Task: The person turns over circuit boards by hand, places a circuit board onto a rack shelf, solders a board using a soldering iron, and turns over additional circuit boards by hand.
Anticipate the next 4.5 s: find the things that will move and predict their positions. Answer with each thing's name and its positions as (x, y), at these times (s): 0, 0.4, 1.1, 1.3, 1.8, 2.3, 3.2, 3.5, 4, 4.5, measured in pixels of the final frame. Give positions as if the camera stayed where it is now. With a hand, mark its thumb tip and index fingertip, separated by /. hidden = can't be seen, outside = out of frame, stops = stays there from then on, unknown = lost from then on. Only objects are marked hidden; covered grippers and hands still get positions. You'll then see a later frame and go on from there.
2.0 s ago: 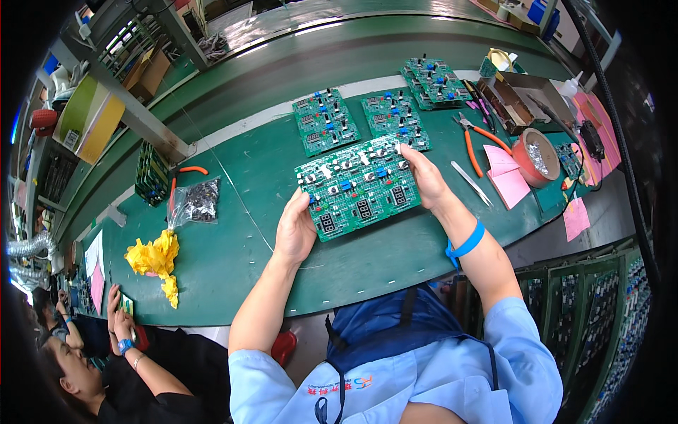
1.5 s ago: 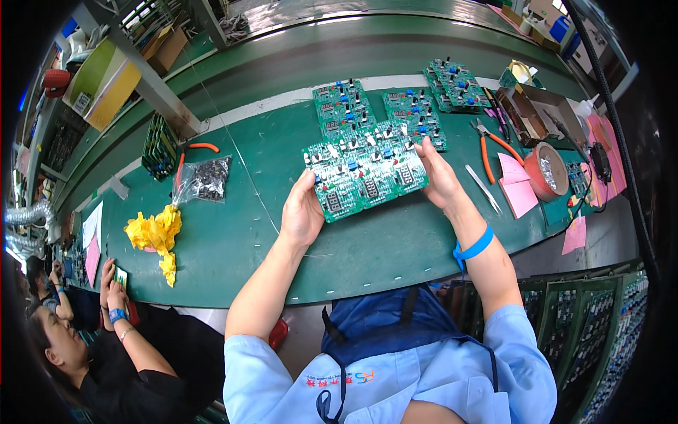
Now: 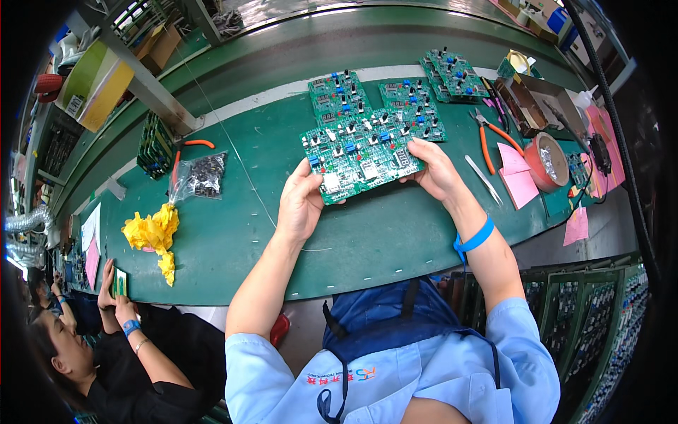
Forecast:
green circuit board panel: (362, 157) (362, 154) (360, 152) (359, 151) (358, 151) (356, 154) (357, 153) (356, 155) (350, 156) (349, 155)
left hand: (320, 173)/(328, 151) (318, 174)/(325, 150) (311, 173)/(319, 149) (311, 173)/(319, 148) (313, 171)/(319, 147) (314, 168)/(321, 146) (304, 166)/(315, 146) (300, 164)/(313, 150) (309, 164)/(318, 154) (320, 167)/(324, 156)
right hand: (412, 143)/(397, 144) (411, 143)/(396, 145) (419, 135)/(395, 140) (419, 134)/(396, 140) (417, 138)/(396, 139) (411, 140)/(394, 144) (411, 141)/(392, 147) (410, 142)/(388, 149) (404, 149)/(385, 148) (398, 164)/(390, 145)

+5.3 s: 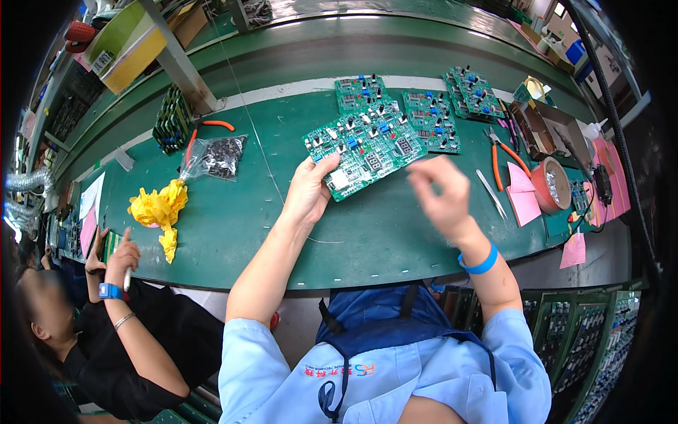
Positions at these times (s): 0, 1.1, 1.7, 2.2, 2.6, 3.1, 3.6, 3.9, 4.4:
green circuit board panel: (366, 149) (361, 142) (365, 139) (366, 143) (368, 141) (406, 169) (413, 191) stops
left hand: (337, 154)/(343, 147) (338, 153)/(342, 144) (341, 155)/(344, 146) (342, 155)/(346, 147) (341, 157)/(346, 145) (369, 196)/(375, 181) (360, 189)/(371, 161) (340, 163)/(349, 152) (363, 172)/(374, 167)
right hand: (415, 175)/(416, 166) (367, 204)/(364, 199) (370, 203)/(362, 193) (370, 204)/(364, 197) (367, 238)/(368, 236) (468, 151)/(436, 161) (459, 154)/(436, 154) (461, 155)/(438, 150) (454, 158)/(435, 153)

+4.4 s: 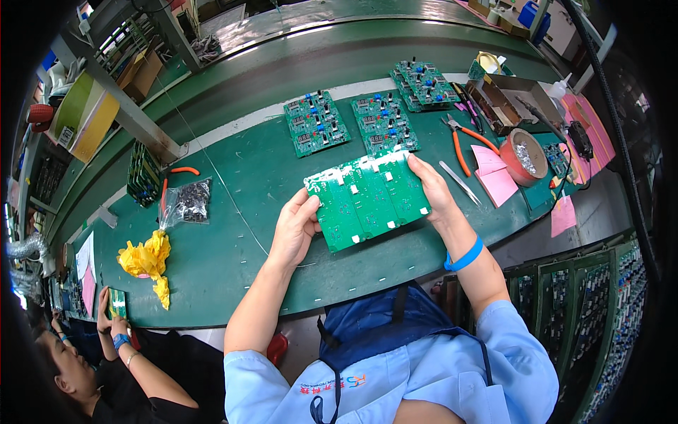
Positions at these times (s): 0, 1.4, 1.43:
left hand: (317, 194)/(329, 186) (302, 187)/(322, 182) (300, 187)/(321, 181)
right hand: (410, 157)/(390, 157) (401, 173)/(383, 167) (401, 174)/(384, 167)

